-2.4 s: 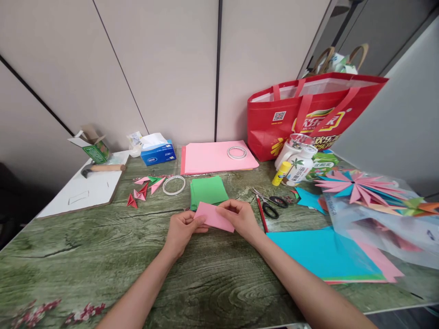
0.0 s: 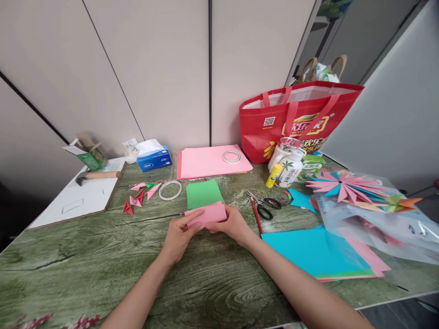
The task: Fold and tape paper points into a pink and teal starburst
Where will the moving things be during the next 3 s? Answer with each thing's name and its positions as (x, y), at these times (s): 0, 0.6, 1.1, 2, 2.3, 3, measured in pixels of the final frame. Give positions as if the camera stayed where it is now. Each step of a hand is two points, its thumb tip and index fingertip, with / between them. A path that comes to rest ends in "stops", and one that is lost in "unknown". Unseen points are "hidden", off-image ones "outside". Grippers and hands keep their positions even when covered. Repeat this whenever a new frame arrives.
right hand: (207, 227)/(209, 215) (208, 225)/(209, 215) (212, 219)/(217, 213) (208, 224)/(210, 205) (210, 226)/(211, 204) (217, 216)/(216, 203)

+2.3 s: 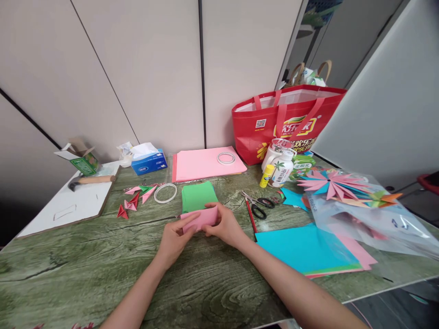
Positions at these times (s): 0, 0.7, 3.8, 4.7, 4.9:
left hand: (197, 227)/(199, 214) (193, 223)/(193, 210) (186, 221)/(178, 204) stops
right hand: (205, 228)/(206, 206) (211, 217)/(210, 205) unknown

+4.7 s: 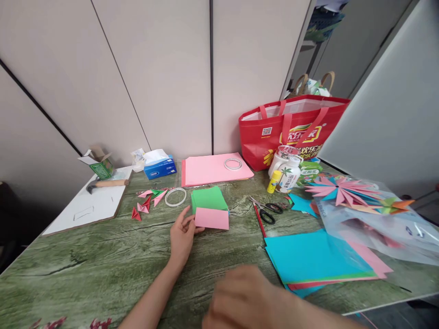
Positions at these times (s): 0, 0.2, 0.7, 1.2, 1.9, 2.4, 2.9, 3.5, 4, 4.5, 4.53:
left hand: (196, 220)/(189, 206) (197, 220)/(189, 206) (205, 222)/(204, 215) (198, 215)/(198, 210) (202, 219)/(193, 203) (208, 223)/(195, 202) (204, 222)/(197, 203) (206, 222)/(188, 200) (209, 229)/(210, 215) (217, 242)/(221, 221) (218, 244)/(222, 223)

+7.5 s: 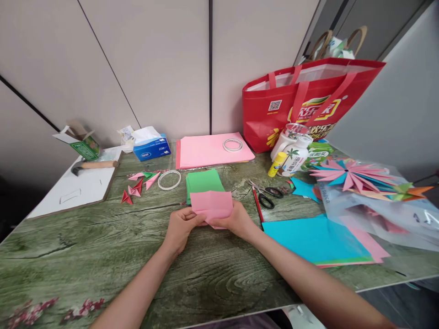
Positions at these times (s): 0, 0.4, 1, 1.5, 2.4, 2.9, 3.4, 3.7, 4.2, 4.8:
small pink paper square: (211, 207) (211, 207) (211, 207) (209, 210) (204, 206) (205, 201) (207, 200) (213, 192) (207, 197) (200, 201)
left hand: (207, 216)/(207, 213) (207, 216)/(208, 211) (205, 215)/(207, 212) (209, 220)/(211, 214) (205, 213)/(206, 208) (205, 213)/(204, 210) (204, 214)/(200, 203) (196, 205)/(189, 191) (205, 214)/(206, 207) (195, 208)/(197, 202)
right hand: (210, 223)/(211, 204) (210, 223)/(211, 203) (212, 223)/(213, 204) (215, 225)/(212, 204) (215, 215)/(221, 189) (213, 219)/(215, 196) (213, 217)/(213, 202) (216, 210)/(217, 198) (211, 216)/(211, 205) (213, 219)/(205, 212)

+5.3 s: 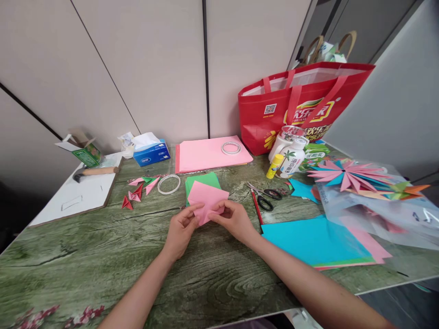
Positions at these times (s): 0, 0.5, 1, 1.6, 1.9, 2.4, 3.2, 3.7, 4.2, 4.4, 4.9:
left hand: (202, 217)/(204, 206) (209, 222)/(206, 205) (205, 218)/(206, 206) (209, 223)/(207, 207) (209, 224)/(209, 211) (208, 222)/(206, 209) (206, 223)/(206, 210) (191, 209)/(187, 194) unknown
right hand: (209, 216)/(213, 213) (211, 214)/(216, 211) (211, 214)/(217, 211) (211, 214)/(219, 213) (211, 215)/(216, 214) (212, 219)/(217, 206) (224, 203)/(219, 201) (219, 214)/(214, 206) (212, 216)/(210, 212) (212, 218)/(206, 213) (208, 222)/(210, 219)

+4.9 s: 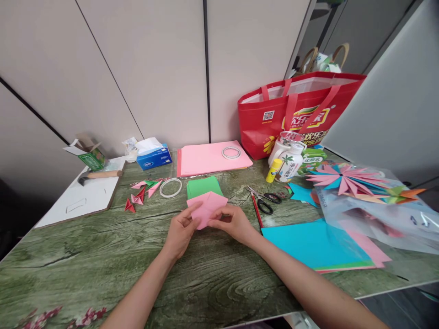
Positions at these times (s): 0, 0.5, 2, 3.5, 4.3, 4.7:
left hand: (203, 220)/(202, 202) (206, 222)/(205, 204) (209, 226)/(211, 213) (207, 224)/(207, 211) (206, 227)/(210, 222) (203, 223)/(206, 210)
right hand: (209, 225)/(212, 222) (212, 217)/(217, 218) (213, 215)/(219, 215) (217, 217)/(219, 198) (223, 213)/(215, 207) (221, 211)/(215, 209)

